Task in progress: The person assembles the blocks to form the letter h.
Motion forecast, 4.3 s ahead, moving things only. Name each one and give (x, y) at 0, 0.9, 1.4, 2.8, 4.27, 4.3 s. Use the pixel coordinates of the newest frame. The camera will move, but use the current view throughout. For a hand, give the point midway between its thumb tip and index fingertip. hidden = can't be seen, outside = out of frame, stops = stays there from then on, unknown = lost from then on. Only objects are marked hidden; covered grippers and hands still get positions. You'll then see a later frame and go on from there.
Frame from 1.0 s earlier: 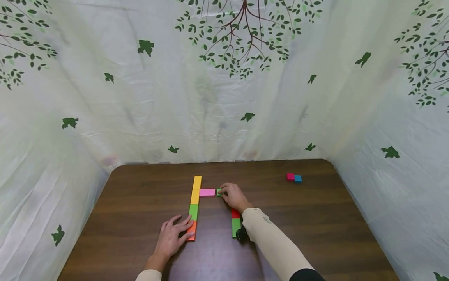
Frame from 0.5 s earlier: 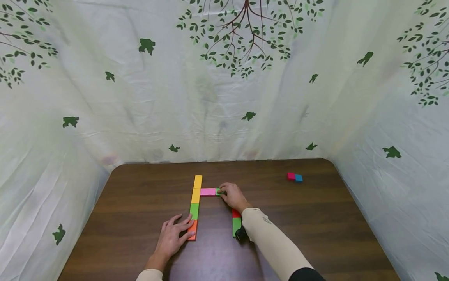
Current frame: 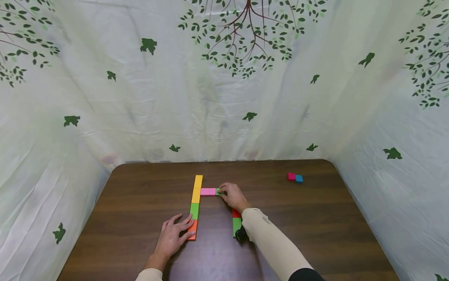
small blue square block: (299, 178) (299, 178) hidden (299, 186) (266, 192) (265, 192)
right hand: (213, 194) (231, 184) (275, 177) (291, 188) (259, 193) (259, 193)

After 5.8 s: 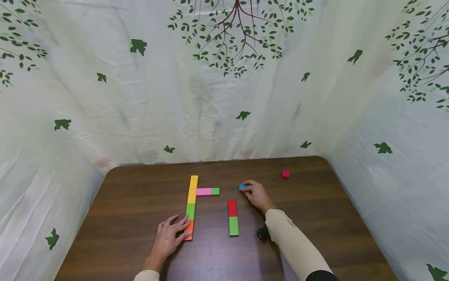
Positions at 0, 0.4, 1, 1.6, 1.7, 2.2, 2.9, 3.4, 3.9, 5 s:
small blue square block: (243, 187) (235, 188) (228, 190) (223, 190) stops
right hand: (236, 191) (229, 191) (221, 192) (217, 193) (217, 194) (216, 194) (215, 193) (233, 184) (267, 175) (274, 178)

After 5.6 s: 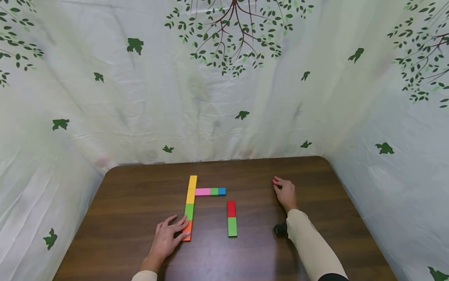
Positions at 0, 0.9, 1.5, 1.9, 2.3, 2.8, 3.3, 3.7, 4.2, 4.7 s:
small magenta square block: (275, 182) (264, 186) (251, 190) (243, 192) (238, 193) (233, 195) (231, 196) stops
right hand: (267, 183) (255, 189) (243, 193) (237, 195) (233, 196) (228, 197) (227, 197) stops

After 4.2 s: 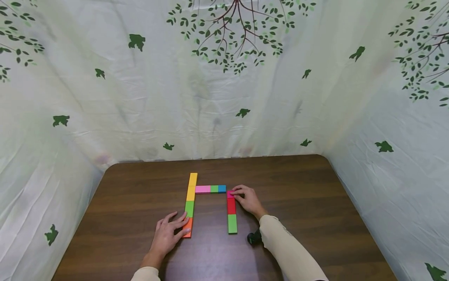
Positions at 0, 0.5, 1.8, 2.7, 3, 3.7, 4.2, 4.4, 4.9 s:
small magenta square block: (230, 194) (230, 194) (229, 194) (229, 195) (227, 196) (226, 198) (225, 199) (224, 200) (220, 199)
red rectangular block: (232, 206) (232, 206) (231, 207) (231, 207) (228, 209) (227, 210) (227, 212) (226, 212) (221, 211)
green rectangular block: (232, 223) (232, 223) (233, 224) (232, 224) (230, 226) (229, 228) (228, 230) (228, 231) (222, 228)
right hand: (225, 194) (225, 194) (223, 213) (223, 214) (221, 215) unknown

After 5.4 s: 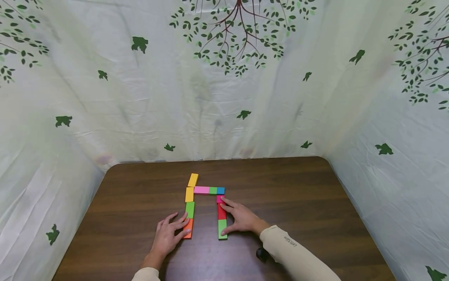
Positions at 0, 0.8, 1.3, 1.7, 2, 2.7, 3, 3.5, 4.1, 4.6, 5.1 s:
right hand: (214, 218) (214, 217) (214, 216) (214, 216) (214, 217) (213, 217) (212, 214) (192, 202) (178, 193) stops

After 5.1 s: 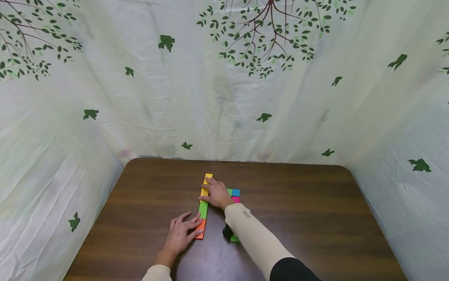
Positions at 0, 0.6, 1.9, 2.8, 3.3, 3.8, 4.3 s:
right hand: (194, 192) (195, 191) (220, 189) (226, 222) unknown

